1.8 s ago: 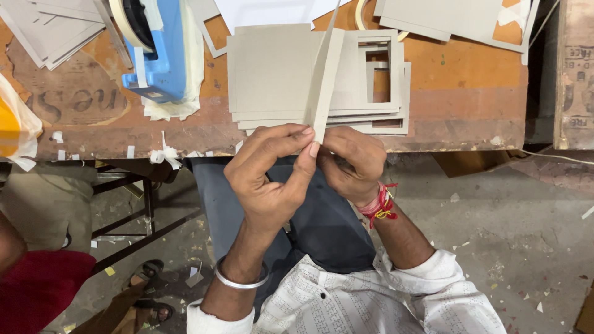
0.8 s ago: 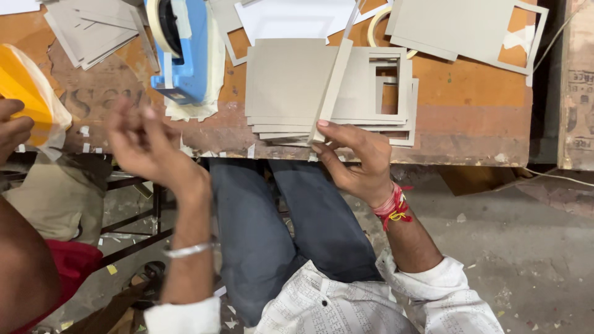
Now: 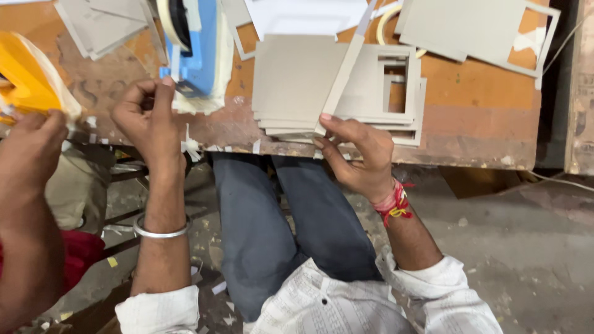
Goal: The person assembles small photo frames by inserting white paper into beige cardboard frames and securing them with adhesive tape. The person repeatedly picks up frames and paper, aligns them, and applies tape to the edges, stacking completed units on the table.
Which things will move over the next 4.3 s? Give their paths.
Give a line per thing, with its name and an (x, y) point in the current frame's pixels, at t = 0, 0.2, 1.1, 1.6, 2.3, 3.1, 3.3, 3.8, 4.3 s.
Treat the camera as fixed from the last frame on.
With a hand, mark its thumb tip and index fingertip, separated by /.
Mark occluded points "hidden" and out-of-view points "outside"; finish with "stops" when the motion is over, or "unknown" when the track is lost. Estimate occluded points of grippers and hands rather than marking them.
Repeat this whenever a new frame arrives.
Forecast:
strip of white tape: (175, 63) (175, 67) (175, 76) (109, 76) (145, 93) (194, 47) (201, 41) (255, 26) (256, 60)
strip of white tape: hidden hidden hidden hidden (196, 123) (319, 128) (319, 126) (324, 119) (330, 127)
left hand: (168, 84)/(171, 95) (172, 89)/(176, 100) (175, 100)/(177, 109) (160, 95)/(127, 87) (200, 117)/(150, 100) (310, 131)/(199, 60) (312, 127)/(208, 54) (315, 124)/(246, 48) (311, 136)/(256, 65)
right hand: (317, 138)/(325, 114) (318, 137)/(324, 113) (316, 138)/(325, 114) (316, 139)/(324, 116) (315, 140)/(322, 115) (319, 140)/(324, 114) (319, 138)/(324, 114) (320, 137)/(325, 113) (319, 137)/(340, 114)

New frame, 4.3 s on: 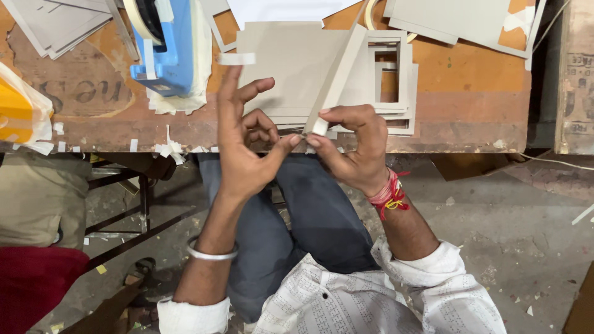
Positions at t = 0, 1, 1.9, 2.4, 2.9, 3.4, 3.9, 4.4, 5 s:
beige cardboard frame with window: (336, 76) (330, 72) (301, 164) (303, 189) (313, 163) (315, 85) stops
strip of white tape: (237, 58) (258, 42) (229, 168) (234, 174) (230, 140) (243, 78) (249, 85) stops
left hand: (301, 137)/(237, 63) (312, 113)/(260, 56) (277, 209)/(231, 172) (279, 213)/(236, 178) (283, 181)/(231, 144) (280, 123)/(235, 79) (281, 126)/(239, 86) (282, 127)/(238, 88) (283, 125)/(236, 82)
right hand: (309, 138)/(331, 112) (303, 140)/(313, 99) (308, 174)/(309, 156) (313, 171)/(309, 158) (327, 154)/(332, 140) (354, 113)/(340, 110) (322, 136)/(340, 128) (321, 133)/(341, 129) (321, 131)/(325, 127)

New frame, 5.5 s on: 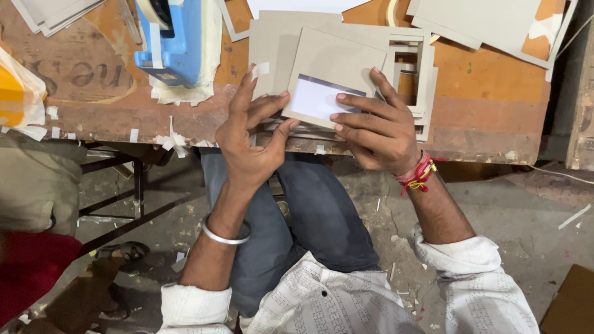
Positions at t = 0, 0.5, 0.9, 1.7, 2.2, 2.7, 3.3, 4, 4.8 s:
beige cardboard frame with window: (336, 80) (333, 86) (337, 94) (332, 144) (312, 113) (303, 98) stops
strip of white tape: (260, 70) (315, 143) hidden hidden hidden (268, 89) stops
strip of white tape: hidden hidden hidden hidden hidden hidden hidden (155, 49) (102, 50)
left hand: (296, 119)/(253, 75) (312, 137)/(311, 151) (316, 132)/(314, 147) (294, 165)/(296, 156) (283, 115)/(250, 82) (282, 143)/(278, 127) (283, 138)/(280, 122) (138, 40)/(153, 47) (163, 88)/(85, 63)
right hand: (334, 124)/(332, 129) (332, 130)/(337, 135) (337, 129)/(336, 134) (325, 195)/(337, 197) (322, 173)/(337, 140) (316, 153)/(320, 83) (312, 153)/(319, 83) (310, 147)/(320, 76) (312, 146)/(321, 80)

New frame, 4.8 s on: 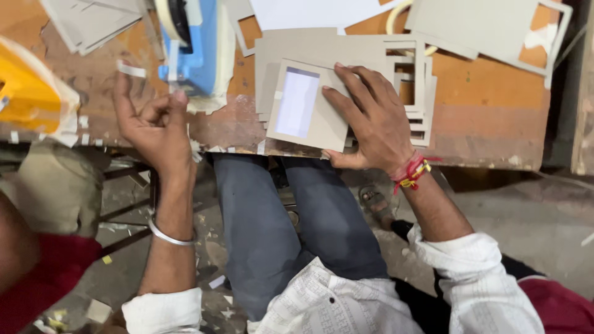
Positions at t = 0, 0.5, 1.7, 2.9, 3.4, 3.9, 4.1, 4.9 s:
beige cardboard frame with window: (310, 105) (310, 105) (319, 115) (325, 103) (327, 103) (327, 104) (327, 107) (331, 116)
strip of white tape: (132, 70) (268, 123) (238, 129) (267, 125) (264, 129) (303, 151) (304, 159) (313, 153)
left hand: (184, 101)/(117, 81) (313, 148)/(264, 119) (306, 158)/(225, 124) (297, 141)/(252, 115) (298, 140)/(251, 119) (305, 155)/(308, 152) (304, 159)/(309, 159) (314, 157)/(304, 149)
right hand: (319, 150)/(326, 88) (321, 150)/(325, 89) (305, 203)/(364, 122) (332, 151)/(323, 105) (331, 150)/(324, 108) (334, 149)/(322, 108) (333, 150)/(322, 109) (339, 171)/(325, 119)

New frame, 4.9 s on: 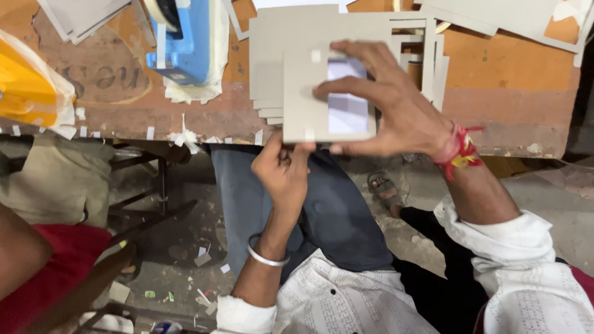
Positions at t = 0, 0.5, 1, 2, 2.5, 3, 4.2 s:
beige cardboard frame with window: (328, 96) (318, 131) (321, 87) hidden hidden hidden hidden
beige cardboard frame with window: (325, 30) (325, 30) (325, 30) (325, 30) (325, 30) (342, 62) (360, 201)
strip of white tape: (309, 136) (304, 172) (304, 172) hidden hidden hidden hidden
left hand: (310, 141)/(301, 133) (275, 185)/(278, 171) (257, 133)/(239, 115) (262, 167)/(260, 166) (265, 167)/(264, 166) (276, 164)/(275, 161) (302, 202)/(303, 196)
right hand: (336, 155)/(321, 99) (323, 193)/(321, 128) (355, 135)/(392, 55) unknown

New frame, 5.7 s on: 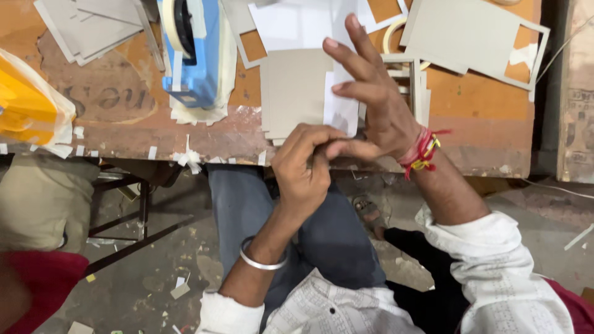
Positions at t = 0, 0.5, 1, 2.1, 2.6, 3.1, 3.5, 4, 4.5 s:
beige cardboard frame with window: (343, 93) (341, 84) (336, 74) (335, 80) (332, 84) (330, 87) (330, 89) (334, 86) (371, 95)
strip of white tape: hidden hidden hidden (133, 114) (277, 95) (283, 94) (294, 103) (292, 76) (272, 128)
strip of white tape: hidden hidden hidden hidden (333, 138) (332, 138) (331, 123) (331, 123) hidden
left hand: (323, 138)/(335, 130) (321, 137)/(327, 128) (167, 91)/(154, 78) (178, 111)/(125, 104) (331, 135)/(275, 94) (331, 129)/(284, 97) (333, 130)/(292, 97) (328, 109)/(288, 79) (313, 157)/(269, 124)
right hand: (317, 154)/(326, 84) (315, 140)/(312, 99) (315, 134)/(308, 99) (311, 136)/(308, 99) (317, 132)/(305, 99) (318, 130)/(305, 99) (314, 138)/(308, 100) (316, 140)/(302, 61) (352, 152)/(366, 109)

